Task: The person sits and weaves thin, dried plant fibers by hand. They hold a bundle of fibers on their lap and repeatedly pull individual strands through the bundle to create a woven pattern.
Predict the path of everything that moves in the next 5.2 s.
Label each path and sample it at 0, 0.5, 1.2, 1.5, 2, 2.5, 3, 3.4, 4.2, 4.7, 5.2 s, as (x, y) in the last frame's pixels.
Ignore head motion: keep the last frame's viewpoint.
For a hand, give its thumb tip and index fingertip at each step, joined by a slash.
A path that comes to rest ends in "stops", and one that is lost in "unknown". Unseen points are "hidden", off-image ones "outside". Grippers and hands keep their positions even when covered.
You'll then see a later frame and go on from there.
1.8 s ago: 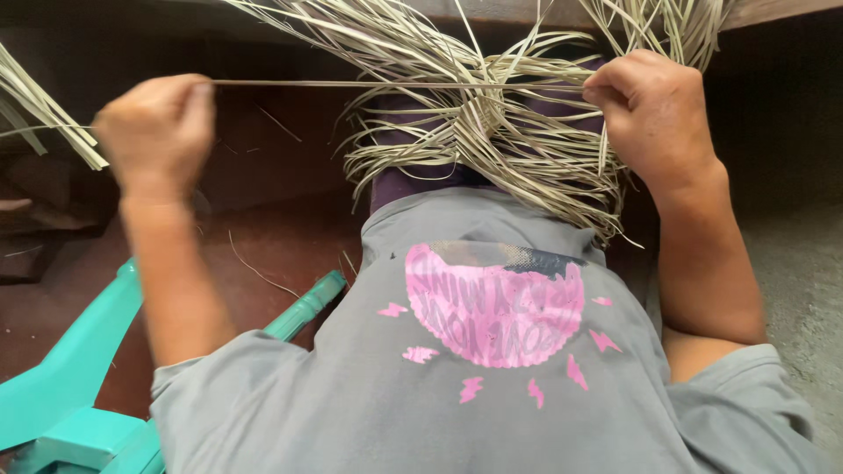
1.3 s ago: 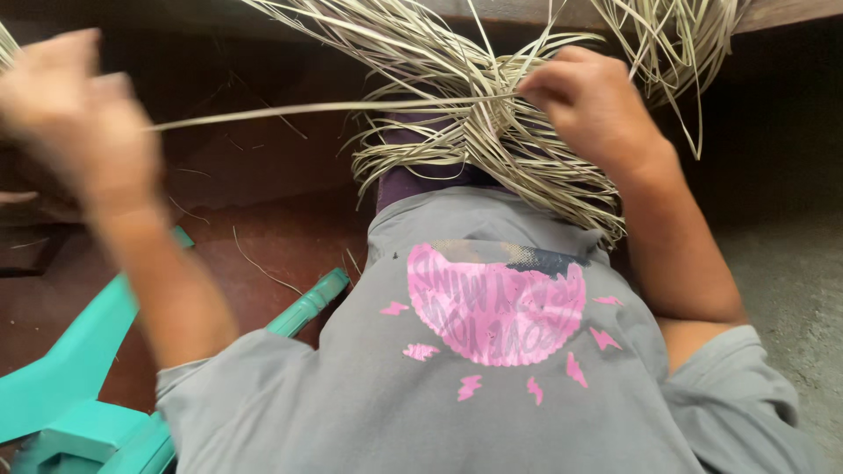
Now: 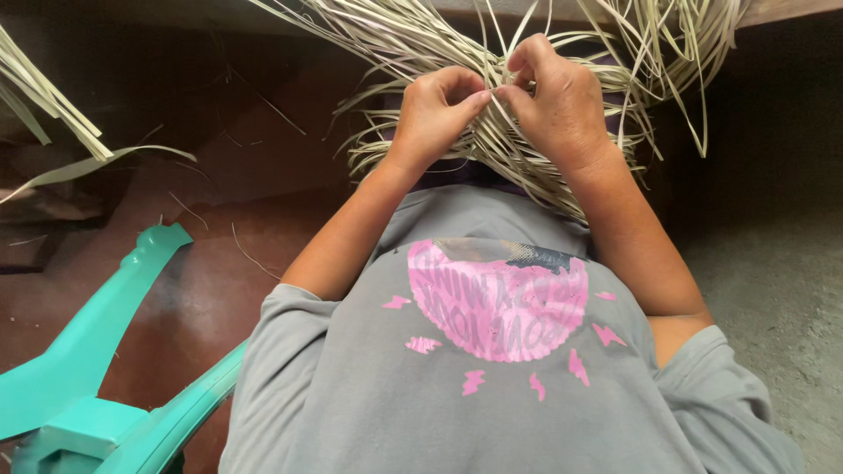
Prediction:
partly woven straw bundle: (493, 105) (494, 114) (491, 122) (489, 126) (483, 131) (485, 128) (489, 132) (489, 132) (484, 117) (499, 125) (499, 125)
single dried straw strand: (490, 92) (486, 98) (486, 121) hidden hidden hidden hidden hidden hidden hidden hidden
left hand: (488, 97)/(484, 99) (481, 105)/(490, 97) (478, 123)/(478, 121) (488, 135)/(482, 134) (476, 126)/(475, 124) (476, 128)/(478, 124) (481, 127)/(479, 129) (484, 133)/(482, 136) (474, 109)/(470, 108) outside (445, 139)/(441, 168)
right hand: (500, 90)/(518, 70) (500, 82)/(494, 83) (498, 130)/(504, 136) (496, 129)/(495, 134) (495, 119)/(502, 121) (501, 143)/(501, 139) (505, 159)/(518, 150) (495, 141)/(493, 144) (470, 304)/(453, 282) (578, 213)/(568, 221) (724, 189)/(724, 178)

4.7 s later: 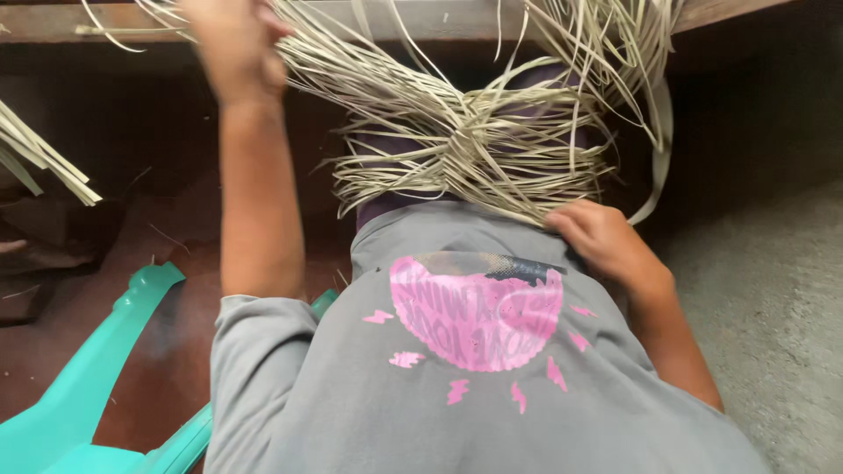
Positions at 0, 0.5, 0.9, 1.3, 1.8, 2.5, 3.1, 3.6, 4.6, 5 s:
single dried straw strand: hidden hidden (646, 122) (633, 105) (689, 170) (605, 162) (475, 172) (493, 164) (586, 118) (471, 168)
left hand: outside (389, 167)/(396, 192) (530, 216)/(525, 220) (534, 248)/(539, 242) (560, 335)/(585, 313) (376, 151)/(392, 142) (384, 151)/(403, 147) (468, 168)/(476, 150) (334, 134)/(336, 152) (435, 163)/(433, 175)
right hand: (552, 218)/(545, 227) (691, 183)/(689, 173) (664, 149)/(664, 141) (641, 121)/(637, 117) (719, 238)/(727, 244) (763, 161)/(740, 166) (540, 191)/(536, 190) (516, 163)/(516, 168) unknown

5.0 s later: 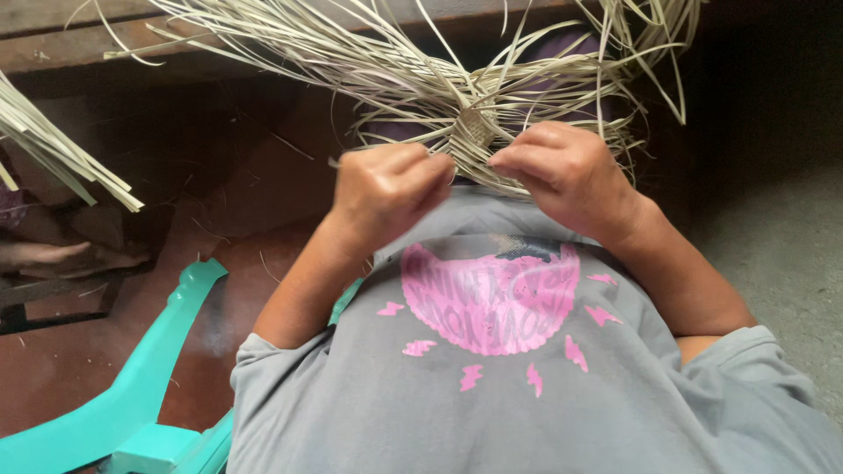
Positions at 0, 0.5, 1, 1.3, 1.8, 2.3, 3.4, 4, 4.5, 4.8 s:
single dried straw strand: (472, 161) (403, 109) (511, 189) (470, 118) (457, 105) (322, 136) (469, 100) hidden hidden hidden
left hand: (433, 159)/(432, 171) (295, 107)/(303, 87) (537, 176)/(534, 172) (445, 124)/(454, 119) (403, 129)/(404, 122) (143, 192)/(140, 183) (462, 106)/(458, 96) (464, 121)/(464, 122) (463, 124)/(465, 123) (463, 130)/(468, 125)
right hand: (508, 158)/(497, 156) (524, 125)/(507, 137) (519, 231)/(531, 245) (482, 114)/(487, 108) (514, 82)/(508, 87) (496, 91)/(497, 86) (484, 100)/(477, 99) (475, 107)/(479, 112) (599, 17)/(617, 10) (472, 118)/(460, 110)

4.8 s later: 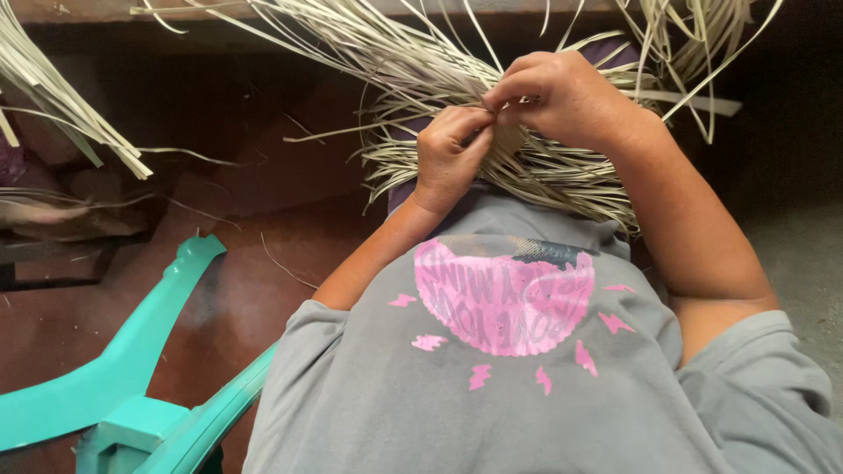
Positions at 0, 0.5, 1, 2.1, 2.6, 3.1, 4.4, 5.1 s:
left hand: (490, 126)/(496, 121) (492, 123)/(496, 119) (496, 117)/(496, 108) (484, 121)/(483, 123) (497, 112)/(490, 126) (492, 113)/(490, 128) (503, 121)/(493, 134) (508, 131)/(494, 138)
right hand: (502, 115)/(491, 105) (491, 104)/(501, 102) (501, 162)/(509, 160) unknown

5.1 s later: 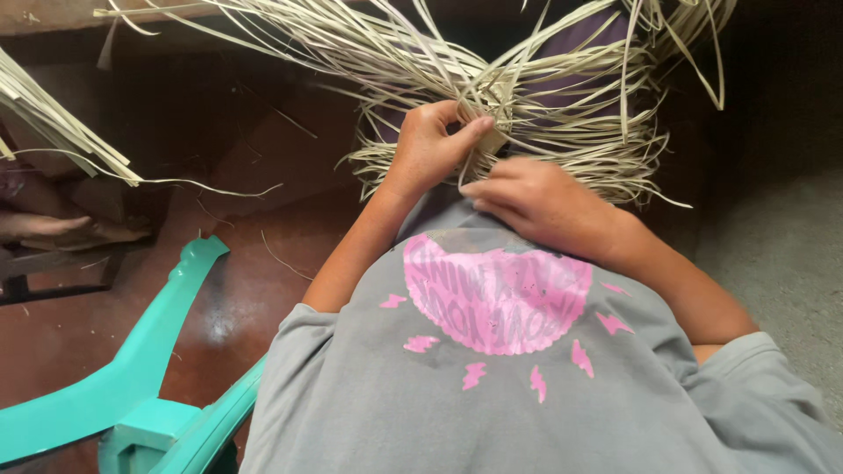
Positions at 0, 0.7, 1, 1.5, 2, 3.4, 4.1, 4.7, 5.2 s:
partly woven straw bundle: (493, 118) (490, 113) (483, 112) (457, 161) (451, 95) (495, 65) (490, 68) stops
left hand: (491, 120)/(478, 127) (478, 99)/(459, 120) (282, 12)/(300, 29) (368, 109)/(400, 98) outside (484, 82)/(483, 83) (477, 80)/(483, 68) (475, 82)/(482, 69) (480, 91)/(477, 77)
right hand: (481, 193)/(478, 186) (472, 192)/(500, 145) (501, 180)/(519, 177) (482, 225)/(480, 226) (470, 142)/(472, 154) (574, 72)/(562, 38) (514, 77)/(516, 63) (504, 74)/(506, 64) (500, 73)/(512, 57)

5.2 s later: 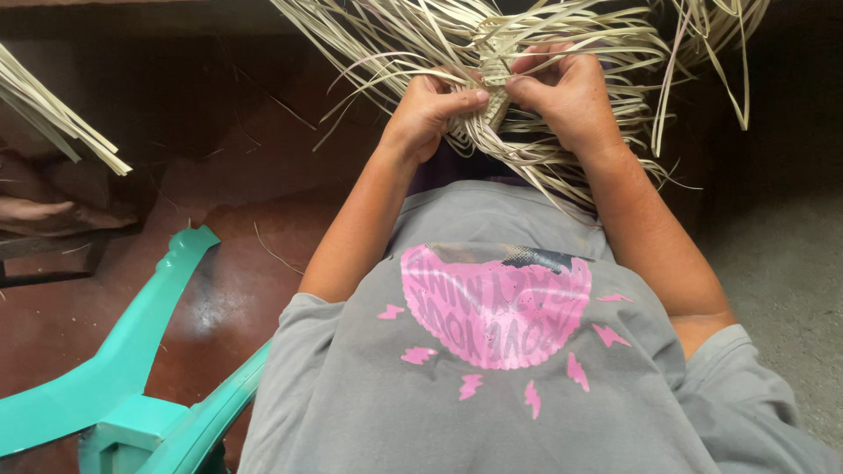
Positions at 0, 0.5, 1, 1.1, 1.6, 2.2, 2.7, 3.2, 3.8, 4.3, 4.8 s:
left hand: (487, 98)/(485, 84) (490, 115)/(493, 84) (499, 122)/(497, 97) (500, 124)/(499, 102) (501, 115)/(499, 95) (502, 112)/(477, 111) (514, 103)/(491, 102) (511, 98)/(496, 85) (500, 102)/(493, 99) (493, 112)/(487, 118) (495, 105)/(494, 112)
right hand: (509, 81)/(521, 64) (502, 82)/(517, 62) (486, 100)/(512, 68) (480, 99)/(511, 66) (531, 131)/(528, 120) (372, 142)/(373, 148) (367, 152)/(371, 156) (361, 181)/(354, 180) (514, 99)/(522, 98) (509, 114)/(518, 100) (516, 141)/(508, 135)

